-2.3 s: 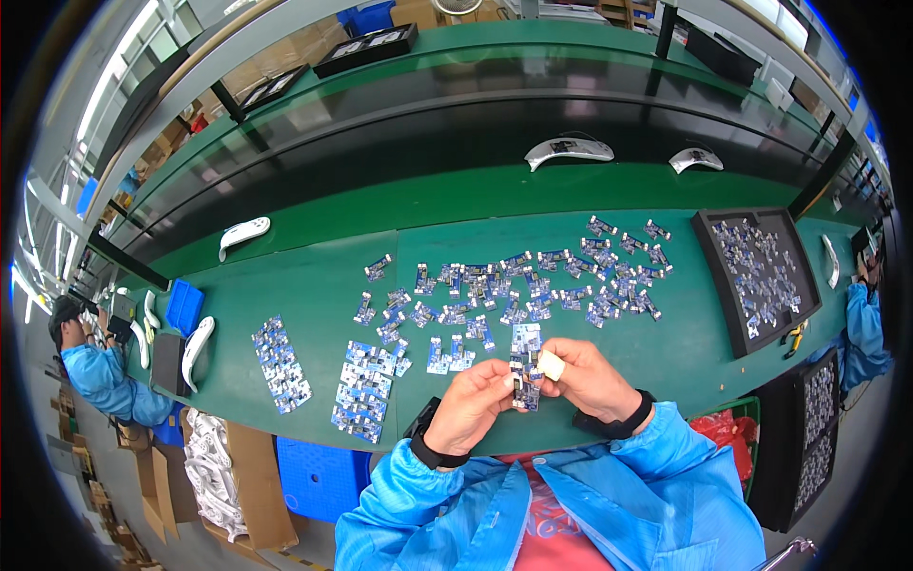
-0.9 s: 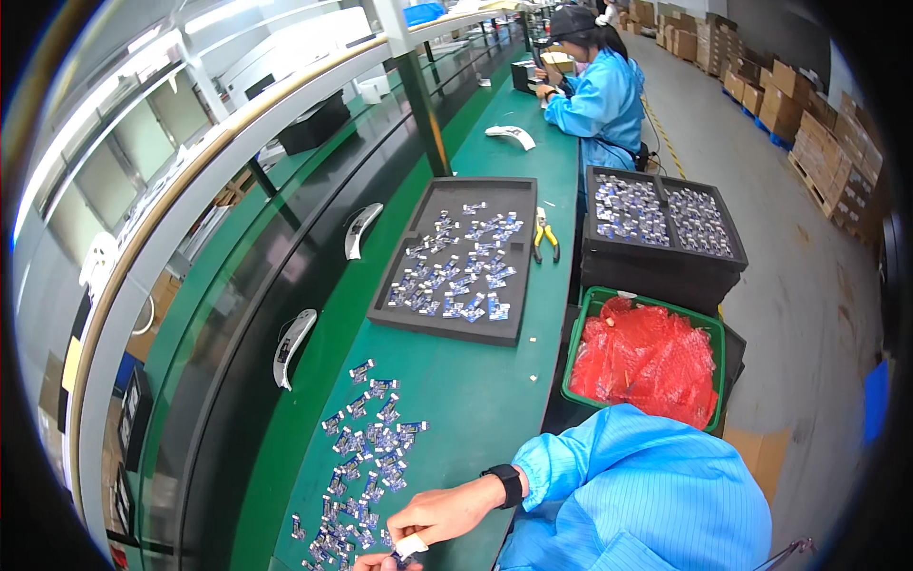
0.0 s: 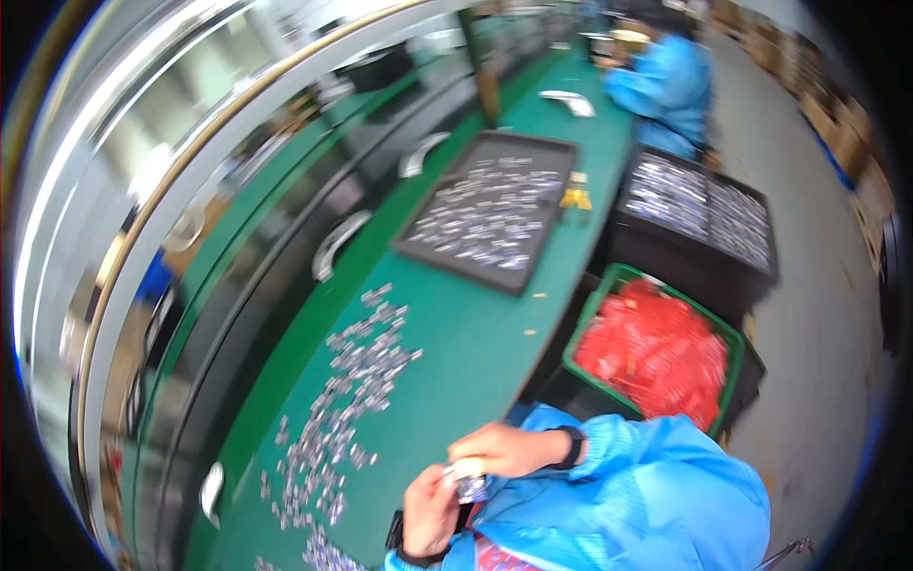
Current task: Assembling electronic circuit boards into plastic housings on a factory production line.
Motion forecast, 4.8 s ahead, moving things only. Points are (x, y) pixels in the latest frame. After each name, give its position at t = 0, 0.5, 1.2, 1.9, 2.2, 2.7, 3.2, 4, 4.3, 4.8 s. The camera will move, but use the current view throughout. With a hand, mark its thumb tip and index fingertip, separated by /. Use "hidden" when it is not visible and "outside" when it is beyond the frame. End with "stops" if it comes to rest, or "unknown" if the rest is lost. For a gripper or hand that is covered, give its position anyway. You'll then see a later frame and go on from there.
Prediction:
white curved plastic housing: (213, 492) (213, 492) (213, 492) (213, 467) (275, 565) outside outside (308, 534) (301, 515) (292, 486)
small blue circuit board: (469, 484) (389, 440) (365, 456) (365, 456) (365, 456) (365, 456) hidden hidden hidden hidden
panel of blue circuit boards: (337, 556) (337, 556) outside outside outside (474, 555) (504, 538) (504, 538) (503, 534) (501, 529)
left hand: (446, 478)/(458, 471) (369, 439)/(372, 430) (258, 432)/(258, 433) (211, 477)/(212, 468) (262, 570)/(253, 553) outside outside/(434, 559) (524, 523)/(531, 533) (517, 515)/(524, 523) (521, 511)/(528, 516)
right hand: (455, 470)/(464, 470) (612, 326)/(605, 316) (424, 376)/(419, 372) (411, 377)/(403, 375) (405, 416)/(394, 413) (393, 478)/(384, 478) outside (355, 528)/(343, 509) (341, 524)/(332, 504) (334, 518)/(328, 497)

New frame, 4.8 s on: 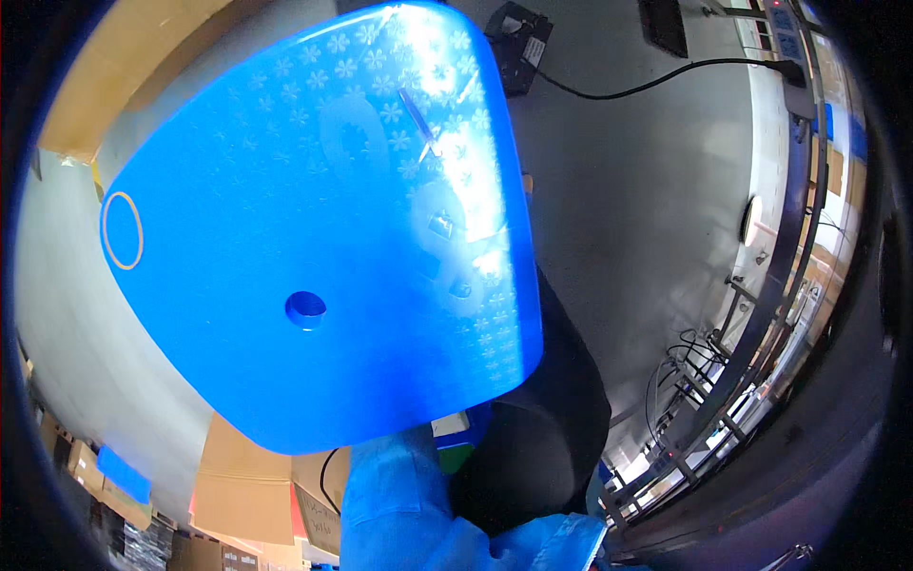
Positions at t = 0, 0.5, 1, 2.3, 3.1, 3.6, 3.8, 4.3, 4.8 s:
white curved plastic housing: (725, 541) (729, 535) (664, 553) outside outside outside outside outside outside
panel of blue circuit boards: (408, 338) (423, 350) (804, 517) hidden hidden hidden hidden hidden hidden
small blue circuit board: hidden hidden hidden hidden hidden (424, 366) (515, 555) (633, 566) (643, 569)
left hand: (386, 300)/(372, 299) (380, 368)/(372, 357) unknown
right hand: (688, 551)/(696, 536) (658, 545)/(659, 531) outside/(646, 559) outside/(659, 568) outside/(690, 560) outside outside outside outside

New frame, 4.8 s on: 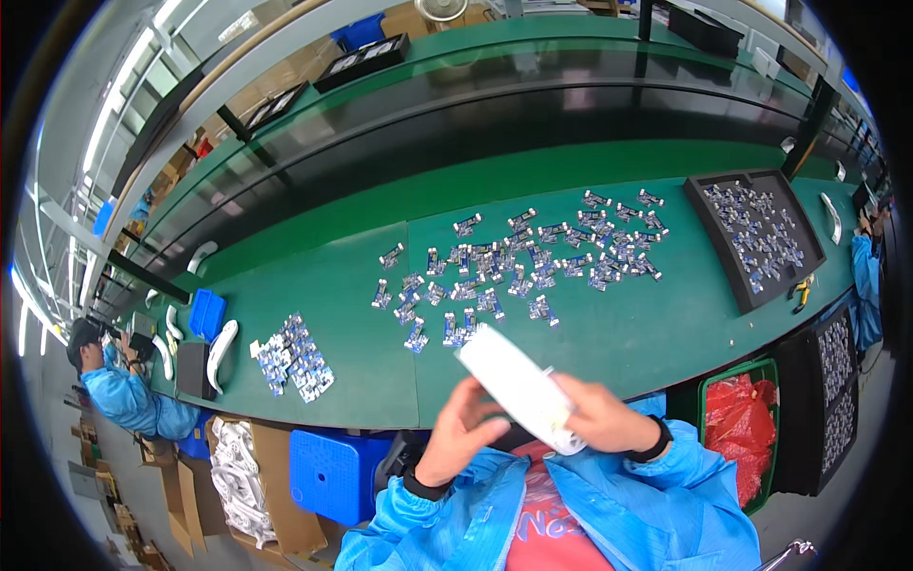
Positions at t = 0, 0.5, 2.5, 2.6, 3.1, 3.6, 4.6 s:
white curved plastic housing: (521, 388) (448, 441) (549, 349) (551, 349) (574, 338) (606, 322) (564, 342)
small blue circuit board: (466, 397) (458, 372) (576, 333) (581, 327) (619, 311) (636, 321) (574, 334)
left hand: (504, 423)/(495, 373) (437, 447)/(442, 424) (565, 357)/(557, 347) (563, 350)/(558, 342) (560, 364)/(567, 335) (600, 373)/(590, 323) (586, 382)/(576, 331)
right hand: (556, 415)/(537, 375) (502, 369)/(479, 367) (591, 358)/(585, 343) (596, 350)/(589, 331) (618, 332)/(616, 322) (636, 351)/(637, 334) (593, 364)/(587, 345)

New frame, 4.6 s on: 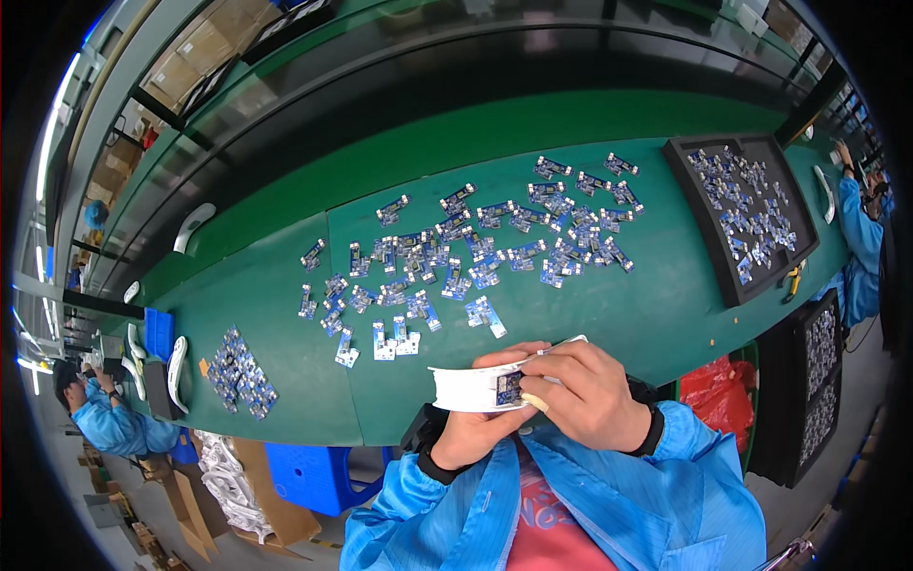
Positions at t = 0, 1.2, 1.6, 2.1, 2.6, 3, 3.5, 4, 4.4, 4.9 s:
white curved plastic housing: (502, 385) (510, 389) (522, 410) (522, 413) (381, 101) (418, 84) stops
white curved plastic housing: (193, 224) (193, 224) (193, 224) (193, 224) (193, 224) (193, 224) (256, 170) (244, 203) (300, 371) (405, 414)
small blue circuit board: (485, 315) (485, 315) (485, 315) (485, 315) (485, 315) (485, 315) (485, 315) (485, 315) (478, 312) (481, 425)
small blue circuit board: (511, 387) (517, 389) (520, 410) (505, 420) (361, 101) (404, 82) stops
left hand: (537, 409)/(524, 351) (508, 386)/(516, 351) (495, 385)/(512, 355) (454, 324)/(482, 302) (354, 134)/(368, 128) (346, 132)/(363, 158) (250, 171)/(263, 179) (233, 215)/(244, 202) (308, 389)/(297, 338) (453, 408)/(431, 354)
right hand: (543, 395)/(534, 377) (547, 397)/(529, 375) (574, 367)/(564, 335) (595, 319)/(584, 284) (633, 250)/(624, 244) (652, 256)/(640, 250) (641, 256)/(634, 254) (579, 308)/(567, 294) (495, 333)/(493, 320) (507, 415)/(490, 405)

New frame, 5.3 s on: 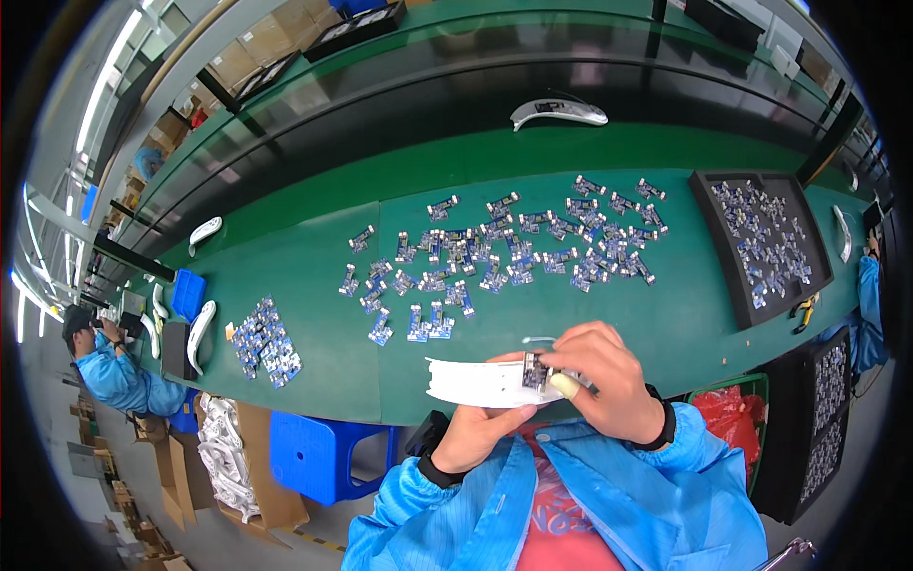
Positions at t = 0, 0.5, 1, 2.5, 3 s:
white curved plastic housing: (496, 383) (509, 382) (507, 375) (522, 322) (434, 140)
small blue circuit board: (538, 373) (519, 385) (515, 381) (505, 324) (418, 157)
left hand: (533, 409)/(523, 354) (543, 413)/(537, 357) (542, 408)/(538, 355) (489, 325)/(518, 314) (406, 156)/(424, 151)
right hand: (561, 378)/(548, 358) (547, 405)/(530, 380) (543, 398)/(527, 374) (569, 329)/(558, 307) (602, 296)/(593, 293)

